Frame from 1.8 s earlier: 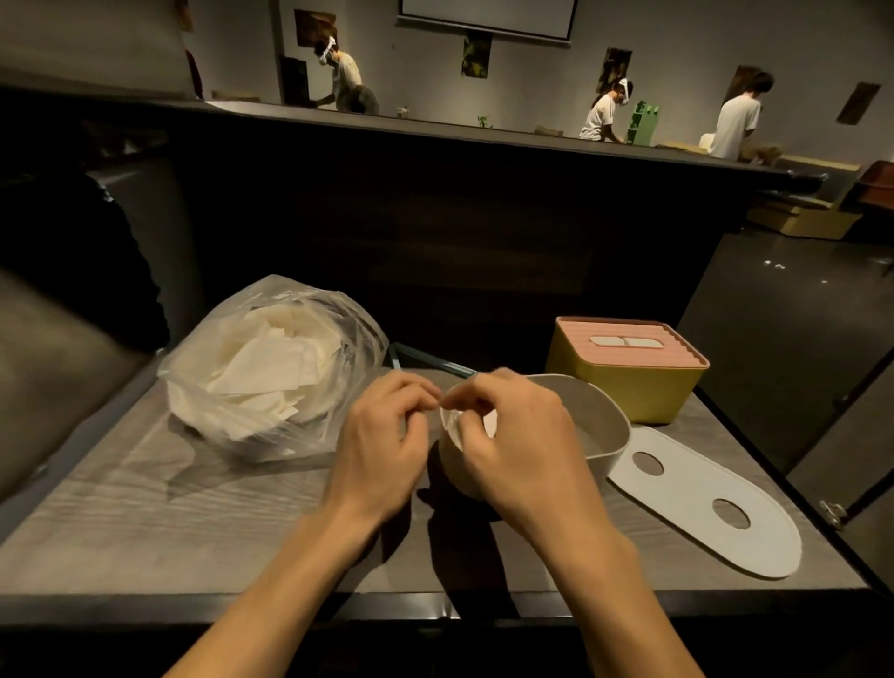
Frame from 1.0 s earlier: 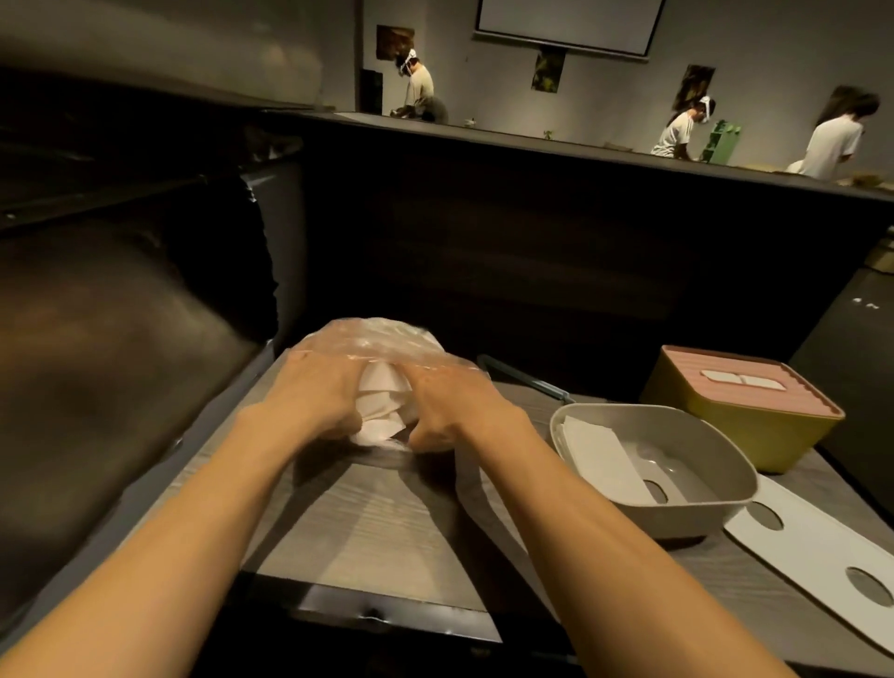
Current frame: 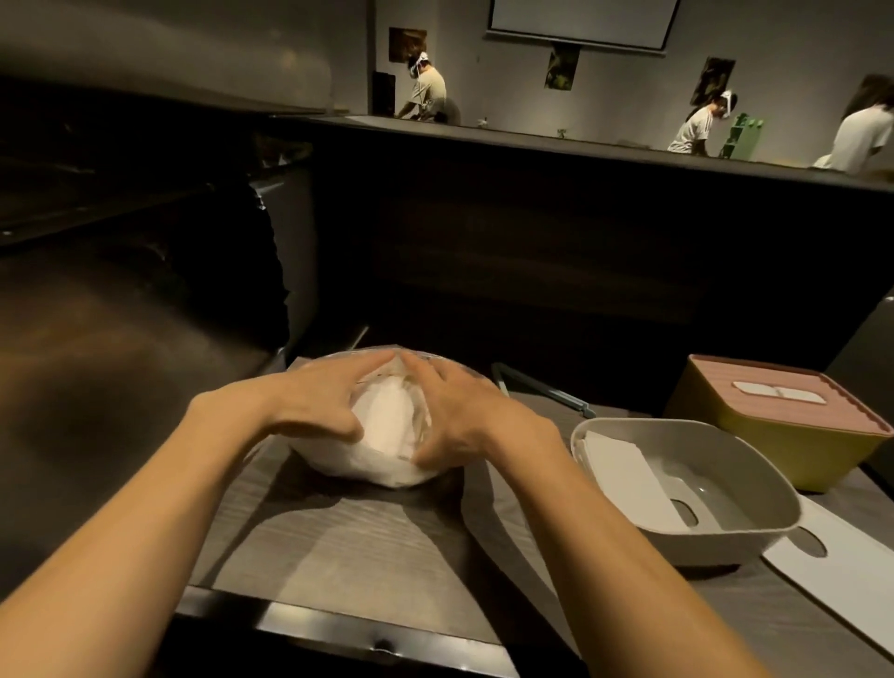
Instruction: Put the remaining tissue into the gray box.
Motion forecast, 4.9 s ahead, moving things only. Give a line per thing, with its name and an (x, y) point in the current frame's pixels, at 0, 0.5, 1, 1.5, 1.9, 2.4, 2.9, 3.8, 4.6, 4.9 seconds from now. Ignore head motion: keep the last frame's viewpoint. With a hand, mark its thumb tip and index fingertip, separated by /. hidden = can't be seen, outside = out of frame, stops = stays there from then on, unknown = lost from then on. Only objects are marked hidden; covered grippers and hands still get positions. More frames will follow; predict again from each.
clear plastic bag of tissues: (387, 418) (390, 392) (374, 381) (368, 369) (359, 368) (370, 367) stops
stack of white tissues: hidden hidden hidden (389, 372) (415, 347) (444, 459) (435, 465) (440, 494) (454, 457) (413, 492)
left hand: (358, 434)/(417, 359) (358, 409)/(383, 427) (418, 494)/(456, 474) (421, 481)/(452, 458) (425, 483)/(464, 462) (455, 494)/(480, 461) (423, 450)/(446, 438) (402, 423)/(448, 443) (438, 443)/(478, 447) (416, 445)/(448, 441)
right hand: (413, 461)/(404, 349) (370, 424)/(402, 381) (377, 394)/(394, 347) (383, 378)/(422, 339) (415, 359)/(444, 300) (440, 477)/(495, 380) (499, 421)/(466, 433) (452, 442)/(452, 441) (478, 443)/(511, 386) (437, 448)/(451, 410)

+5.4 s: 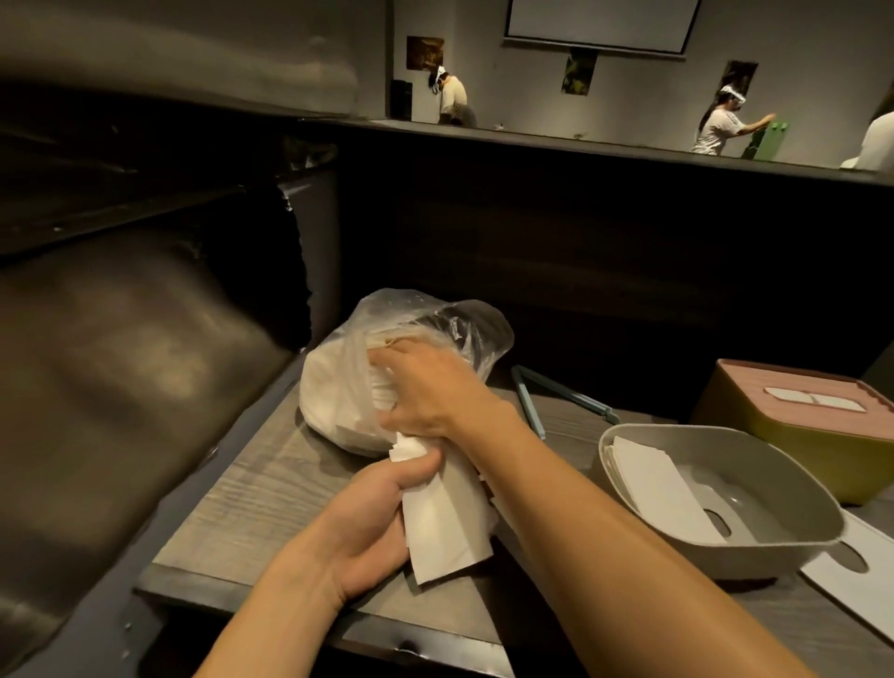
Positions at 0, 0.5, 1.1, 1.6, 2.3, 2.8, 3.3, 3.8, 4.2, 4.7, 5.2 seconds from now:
stack of white tissues: (444, 510) (442, 498) (462, 468) (468, 485) (488, 499) (466, 448) (476, 445) (458, 482) (440, 470) (443, 467) (437, 460)
left hand: (444, 451)/(474, 449) (446, 449)/(476, 448) (460, 473)/(484, 452) (490, 486)/(486, 447) (495, 522)/(508, 479) (477, 476)/(478, 437) (481, 474)/(481, 439) (458, 457)/(481, 439) (437, 445)/(450, 428) (424, 433)/(457, 426) (430, 452)/(455, 433)
right hand: (373, 410)/(367, 350) (388, 343)/(386, 340) (498, 409)/(483, 378) (502, 437)/(506, 397) (507, 414)/(510, 377) (516, 389)/(509, 353) (520, 395)/(489, 355) (510, 397)/(543, 358) (464, 456)/(469, 430) (480, 444)/(478, 441) (508, 429)/(505, 427)

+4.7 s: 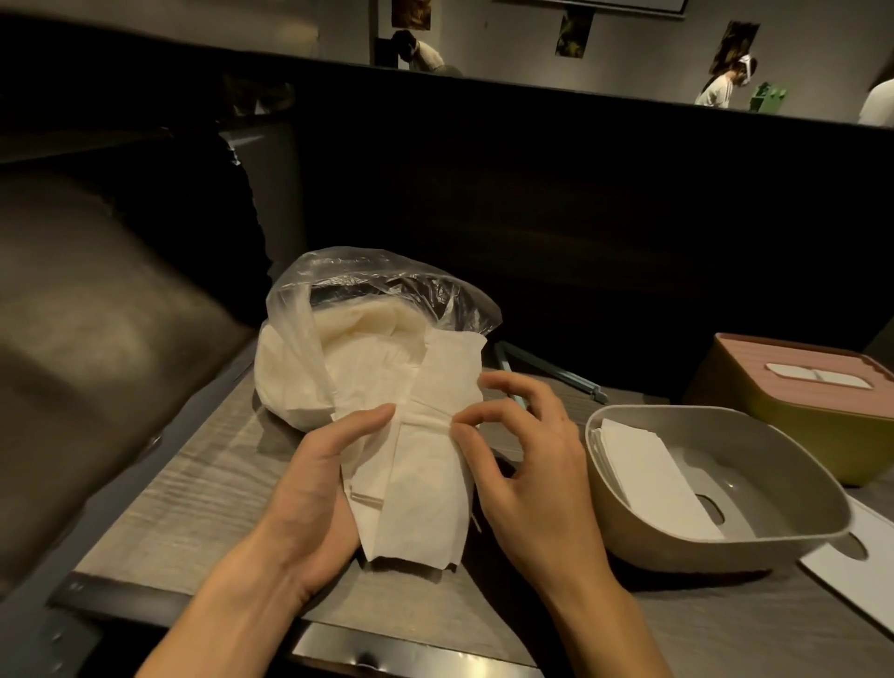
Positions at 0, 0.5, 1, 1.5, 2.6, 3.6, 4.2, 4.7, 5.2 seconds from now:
stack of white tissues: (413, 453) (406, 446) (410, 464) (418, 451) (426, 462) (467, 453) (473, 453) (485, 450) (477, 450)
left hand: (392, 415)/(431, 407) (400, 436)/(429, 415) (391, 406)/(441, 404) (425, 440)/(429, 414) (405, 410)/(447, 407) (436, 452)/(386, 352) (463, 412)/(404, 356) (434, 402)/(435, 374) (423, 452)/(419, 380)
right hand: (455, 428)/(453, 425) (485, 411)/(481, 409) (471, 397)/(457, 389) (452, 417)/(440, 404) (442, 474)/(452, 419) (491, 468)/(533, 367) (491, 482)/(530, 370) (494, 476)/(540, 364) (508, 464)/(562, 359)

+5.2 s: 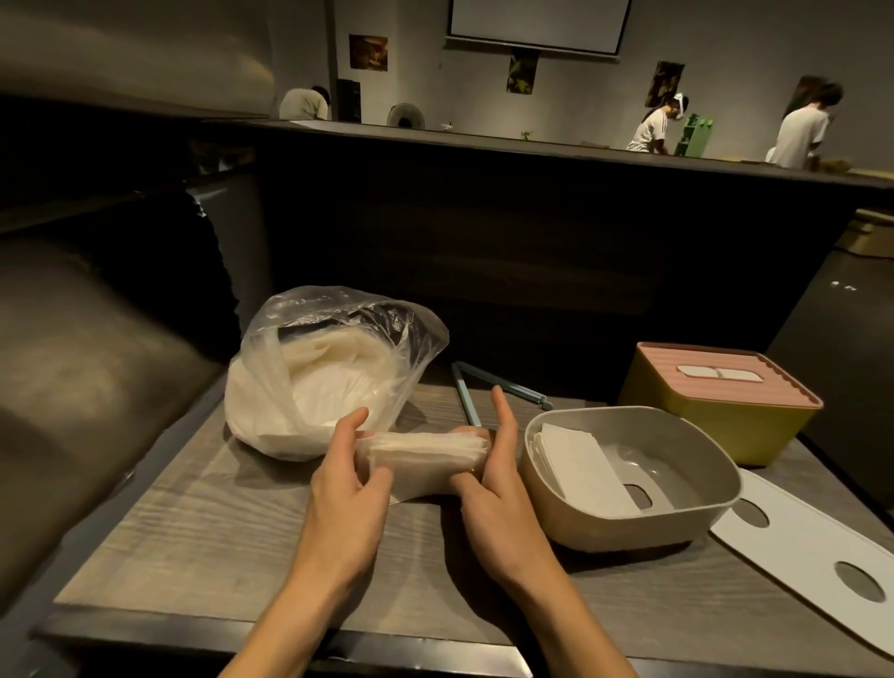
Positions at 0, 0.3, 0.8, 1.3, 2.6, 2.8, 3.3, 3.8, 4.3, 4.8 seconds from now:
stack of white tissues: (422, 460) (416, 463) (520, 445) (610, 457) (595, 453) (578, 465) stops
left hand: (380, 468)/(373, 403) (378, 451)/(353, 400) (481, 376)/(498, 383) (587, 398)/(579, 367) (562, 428)/(570, 418) (513, 422)/(521, 417) (415, 469)/(425, 440) (400, 483)/(385, 444) (398, 491)/(404, 490) (411, 461)/(424, 463)
right hand: (456, 473)/(495, 375) (442, 459)/(467, 388) (538, 439)/(534, 416) (633, 463)/(624, 430) (588, 454)/(563, 457) (535, 428)/(514, 425) (329, 385)/(335, 364) (297, 370)/(301, 346) (327, 348)/(323, 367) (373, 291)/(364, 297)

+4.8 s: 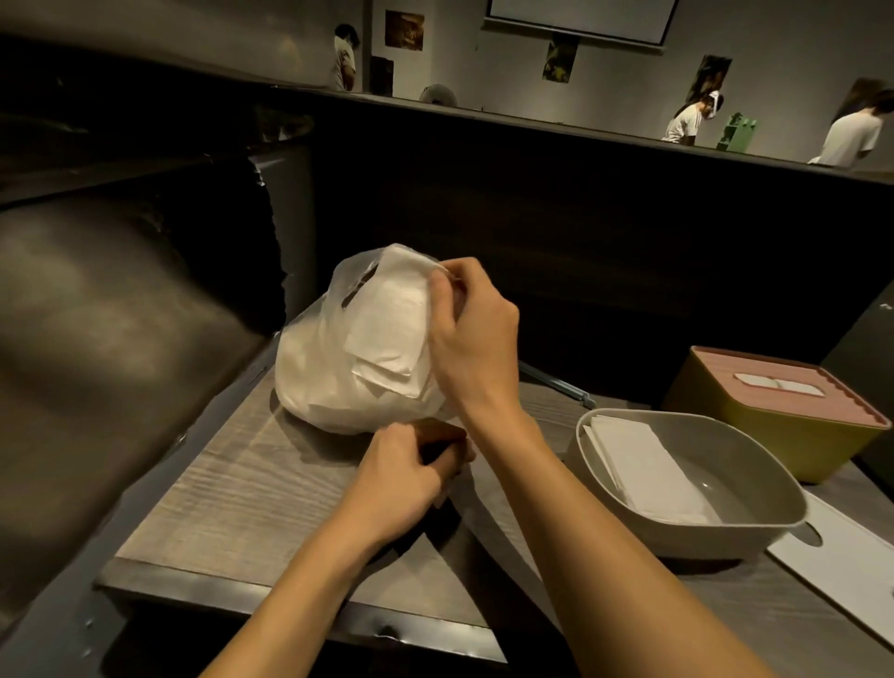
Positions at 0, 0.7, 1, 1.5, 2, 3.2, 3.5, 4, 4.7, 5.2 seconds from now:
stack of white tissues: (393, 319) (436, 456) (427, 431) (441, 427) (438, 423) (428, 441) (430, 436) (427, 424) (461, 441) (466, 448)
left hand: (462, 449)/(477, 453) (448, 447)/(460, 435) (431, 425)/(450, 402) (431, 432)/(446, 412) (407, 398)/(449, 400) (425, 406)/(450, 403) (421, 402)/(449, 395) (427, 413)/(436, 394) (439, 433)/(407, 368) (433, 400)/(424, 388)
right hand: (440, 273)/(429, 279) (480, 389)/(458, 390) (483, 393)/(466, 390) (526, 374)/(502, 374) (503, 380)/(496, 357) (460, 407)/(460, 400) (477, 394)/(473, 383) (454, 442)/(455, 417) (486, 463)/(505, 374) (488, 466)/(499, 384)

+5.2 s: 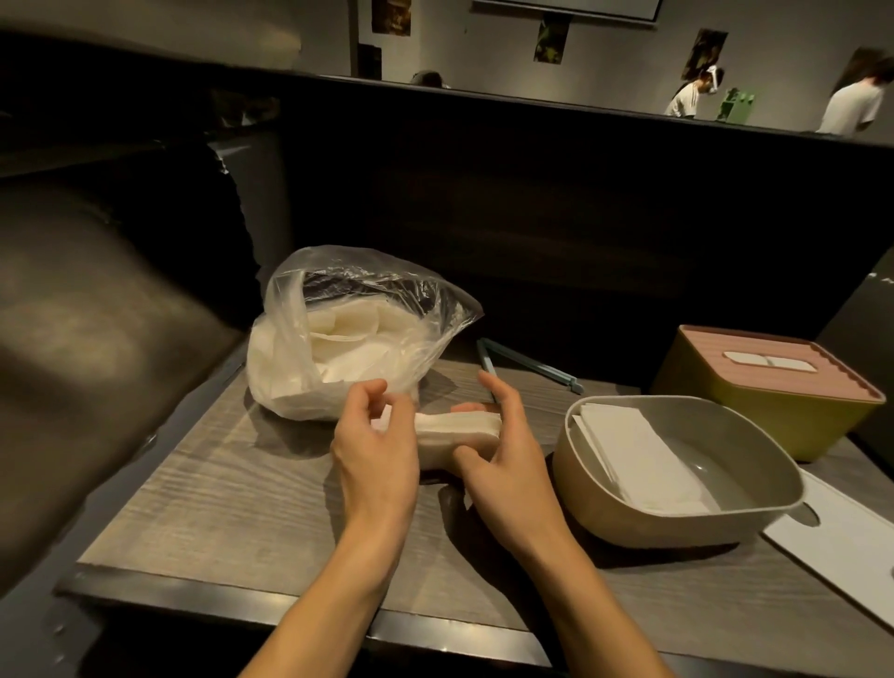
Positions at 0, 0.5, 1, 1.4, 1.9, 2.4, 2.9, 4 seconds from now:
stack of white tissues: (441, 438) (451, 432) (443, 435) (436, 434) (401, 421) (417, 444) (416, 441) (504, 412)
left hand: (405, 390)/(396, 378) (441, 416)/(425, 368) (413, 446)/(432, 406) (407, 433)/(421, 401) (375, 375)/(449, 391) (399, 387)/(460, 406) (404, 413)/(459, 414) (479, 361)/(472, 333)
right hand: (465, 455)/(474, 371) (478, 443)/(495, 365) (470, 449)/(458, 388) (468, 448)/(462, 391) (414, 490)/(404, 433) (399, 462)/(427, 421) (439, 426)/(439, 428) (551, 418)/(570, 367)

